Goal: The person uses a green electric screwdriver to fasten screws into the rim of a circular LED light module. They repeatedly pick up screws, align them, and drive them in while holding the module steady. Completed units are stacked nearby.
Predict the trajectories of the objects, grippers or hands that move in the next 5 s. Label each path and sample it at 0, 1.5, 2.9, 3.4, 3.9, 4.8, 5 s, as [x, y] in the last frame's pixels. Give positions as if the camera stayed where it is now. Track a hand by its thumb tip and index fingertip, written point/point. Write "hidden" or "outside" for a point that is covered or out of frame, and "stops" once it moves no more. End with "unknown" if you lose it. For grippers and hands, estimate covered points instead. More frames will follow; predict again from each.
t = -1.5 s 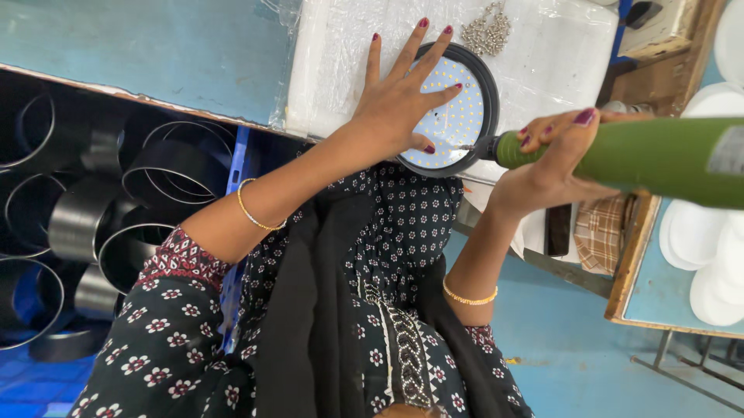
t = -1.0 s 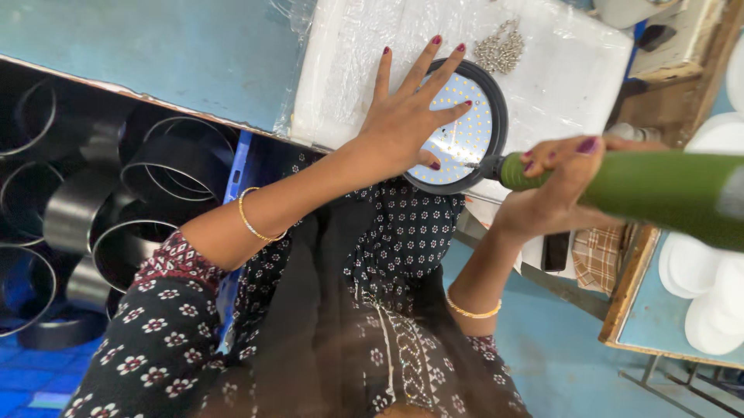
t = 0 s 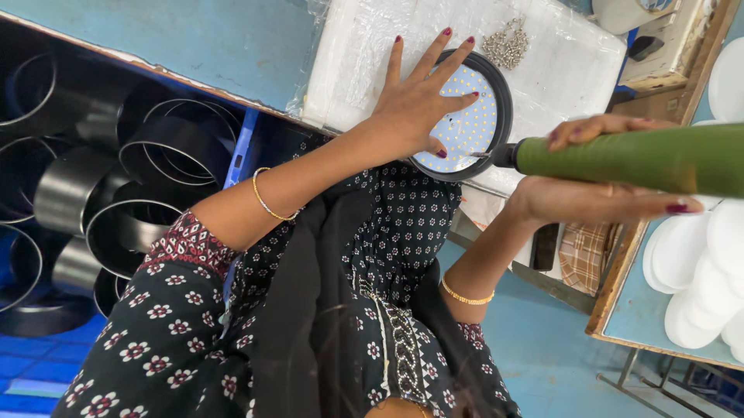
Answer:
green electric screwdriver: [628, 160] [629, 158] [616, 171] [625, 165] [629, 163] [614, 180] [615, 166]
right hand: [676, 217]/[636, 124] [696, 203]/[646, 121] [682, 201]/[628, 141] [707, 207]/[644, 134] [710, 198]/[642, 130] [700, 226]/[650, 140] [706, 211]/[643, 137]

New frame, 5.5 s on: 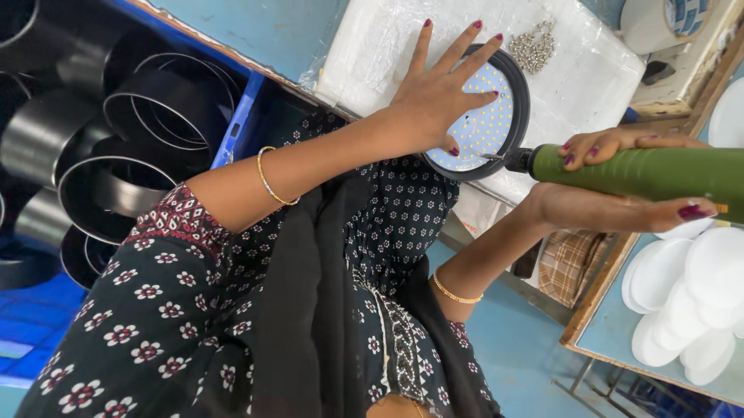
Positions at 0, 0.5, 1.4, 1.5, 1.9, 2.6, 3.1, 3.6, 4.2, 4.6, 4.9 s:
green electric screwdriver: [634, 173] [639, 174] [622, 185] [631, 177] [676, 83] [665, 74] [654, 91] [644, 97] [667, 56] [639, 30] [632, 31]
left hand: [447, 156]/[493, 100] [448, 159]/[493, 102] [463, 151]/[508, 85] [466, 117]/[489, 47] [448, 72]/[454, 54] [447, 74]/[456, 52] [448, 79]/[457, 59] [449, 82]/[456, 63] [453, 71]/[460, 54] stops
right hand: [704, 223]/[652, 147] [730, 216]/[658, 142] [700, 235]/[653, 156] [731, 229]/[670, 145] outside/[740, 34] outside/[710, 37] outside/[712, 42] outside/[693, 65] outside/[720, 15] [737, 61]/outside [737, 67]/outside

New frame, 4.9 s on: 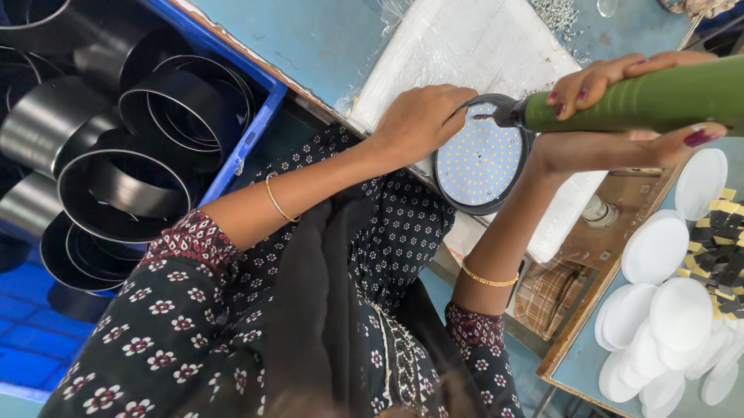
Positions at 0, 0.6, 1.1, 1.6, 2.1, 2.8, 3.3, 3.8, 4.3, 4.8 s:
green electric screwdriver: [628, 103] [610, 98] [650, 153] [635, 221] [627, 221] [620, 232] [627, 222] [624, 233] [600, 264] [635, 216]
left hand: [466, 112]/[473, 101] [463, 113]/[471, 96] [466, 107]/[471, 94] [461, 108]/[468, 94] [460, 107]/[467, 91] [460, 112]/[467, 97] [459, 109]/[467, 97] [462, 114]/[470, 97] [453, 130]/[464, 108] [454, 103]/[446, 99]
right hand: [711, 146]/[648, 72] [666, 142]/[602, 65] outside/[702, 108] [729, 281]/[665, 199] [714, 283]/[654, 199] [684, 291]/[651, 213] [695, 285]/[649, 203] [698, 298]/[656, 211] [652, 349]/[635, 246] [696, 282]/[643, 202]

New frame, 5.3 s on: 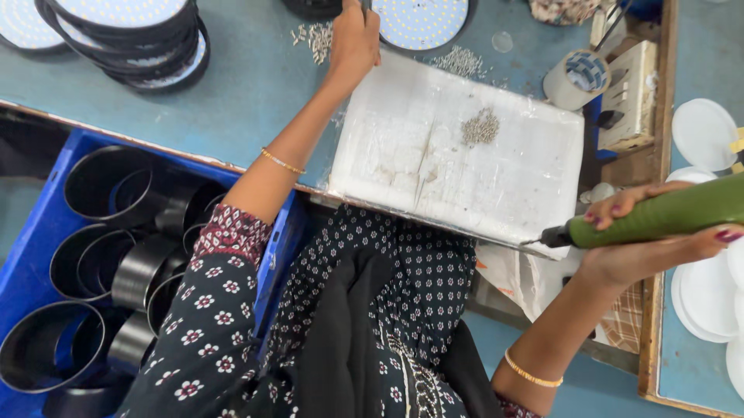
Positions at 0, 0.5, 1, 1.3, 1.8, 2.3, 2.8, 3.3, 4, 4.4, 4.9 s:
green electric screwdriver: [651, 217] [678, 215] [691, 199] [732, 166] [646, 121] stops
round LED module with black rim: [418, 16] outside outside stops
round LED module with black rim: hidden outside outside [355, 6] [450, 166] [429, 194] [431, 200] [427, 208] [427, 205] stops
left hand: [375, 5]/[369, 6] outside outside unknown
right hand: [723, 257]/[647, 208] [685, 246]/[613, 207] [712, 219]/[635, 188] outside/[696, 155] [619, 195]/[613, 187] [475, 203]/[478, 199] [473, 212]/[475, 207] [472, 213]/[474, 214] [476, 209]/[478, 201] [478, 208]/[479, 203] [521, 38]/[519, 47]

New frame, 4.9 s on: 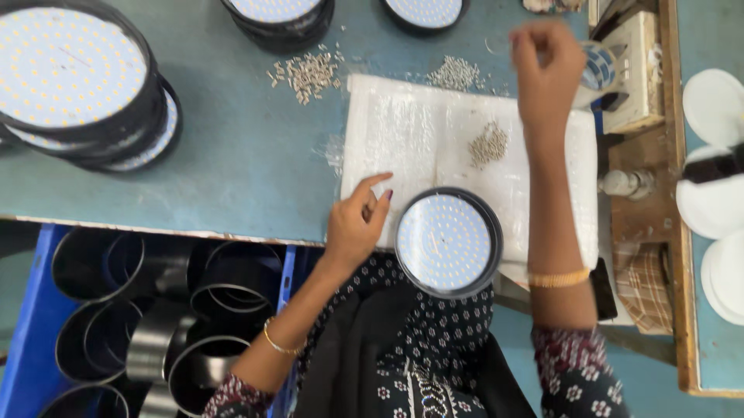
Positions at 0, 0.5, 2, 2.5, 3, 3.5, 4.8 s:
small green-handled knife: hidden outside [411, 60] [473, 207] [444, 236] [495, 225] [477, 202]
left hand: [389, 196]/[389, 174] [389, 225]/[395, 210] [368, 190]/[371, 172] [457, 223]/[458, 215] [432, 212]/[426, 210] [456, 205]/[439, 176] [422, 196]/[434, 184]

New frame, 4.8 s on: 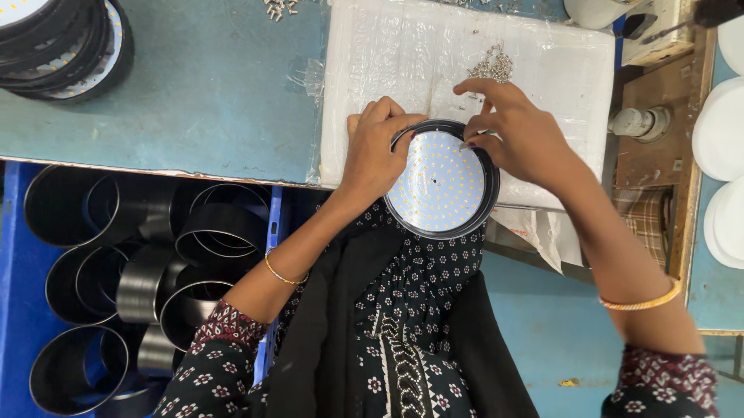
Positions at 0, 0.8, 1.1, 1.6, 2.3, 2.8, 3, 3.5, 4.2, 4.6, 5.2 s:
small green-handled knife: [472, 142] [479, 142] [473, 144] [465, 147] [466, 156] [471, 163] [473, 165] [468, 168] [473, 161] [471, 165] [466, 164]
left hand: [412, 134]/[425, 121] [414, 134]/[427, 122] [413, 134]/[426, 123] [412, 135]/[426, 121] [446, 212]/[443, 146] stops
right hand: [475, 146]/[470, 143] [479, 147]/[477, 144] [476, 148]/[471, 144] [473, 147]/[463, 146] [476, 153]/[465, 153] [477, 169]/[477, 163] [483, 174]/[476, 167] [474, 176]/[474, 172] [482, 171]/[478, 164] [484, 169]/[478, 166] [472, 170]/[471, 168]

